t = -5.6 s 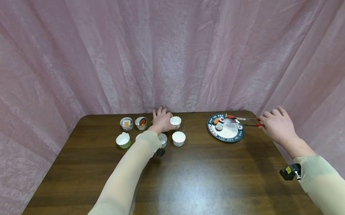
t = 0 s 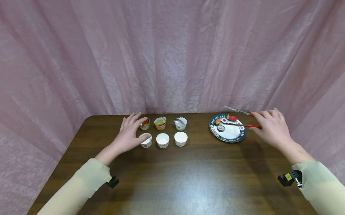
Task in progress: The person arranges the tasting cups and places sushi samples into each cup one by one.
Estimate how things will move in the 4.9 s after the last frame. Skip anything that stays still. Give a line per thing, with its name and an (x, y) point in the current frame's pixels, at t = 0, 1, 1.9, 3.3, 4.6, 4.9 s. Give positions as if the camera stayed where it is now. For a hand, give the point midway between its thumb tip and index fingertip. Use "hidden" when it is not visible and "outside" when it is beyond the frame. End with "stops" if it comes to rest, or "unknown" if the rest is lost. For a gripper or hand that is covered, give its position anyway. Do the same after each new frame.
metal tongs with red handles: (250, 120) (264, 125) (259, 121) (255, 120) (221, 114) (216, 113)
red-topped sushi piece: (232, 118) (232, 118) (232, 118) (233, 117) (197, 115) (191, 115)
left hand: (148, 127) (124, 138) stops
right hand: (249, 121) (264, 127) (258, 122) (255, 120) (222, 113) (215, 113)

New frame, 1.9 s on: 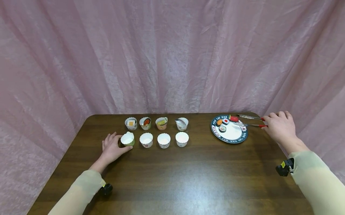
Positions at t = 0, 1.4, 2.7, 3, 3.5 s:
metal tongs with red handles: (261, 122) (257, 121) (223, 114) (217, 114) (203, 114)
red-topped sushi piece: (234, 119) (234, 118) (198, 115) (192, 115) (179, 117)
right hand: (261, 124) (257, 121) (224, 114) (217, 114) (204, 113)

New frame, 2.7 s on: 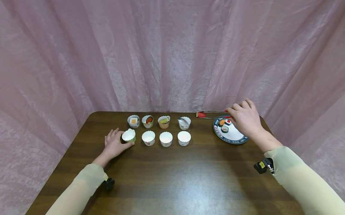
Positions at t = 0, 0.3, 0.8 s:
metal tongs with red handles: (226, 115) (220, 114) (206, 114)
red-topped sushi piece: (201, 115) (195, 115) (182, 116)
right hand: (227, 114) (220, 114) (207, 113)

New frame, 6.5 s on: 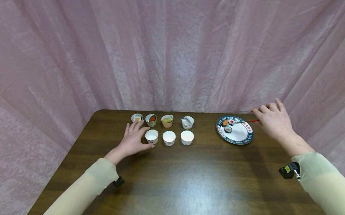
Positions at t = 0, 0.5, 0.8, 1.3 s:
metal tongs with red handles: (253, 116) (255, 114) (250, 114) (244, 114)
right hand: (253, 116) (254, 112) (249, 111) (241, 112)

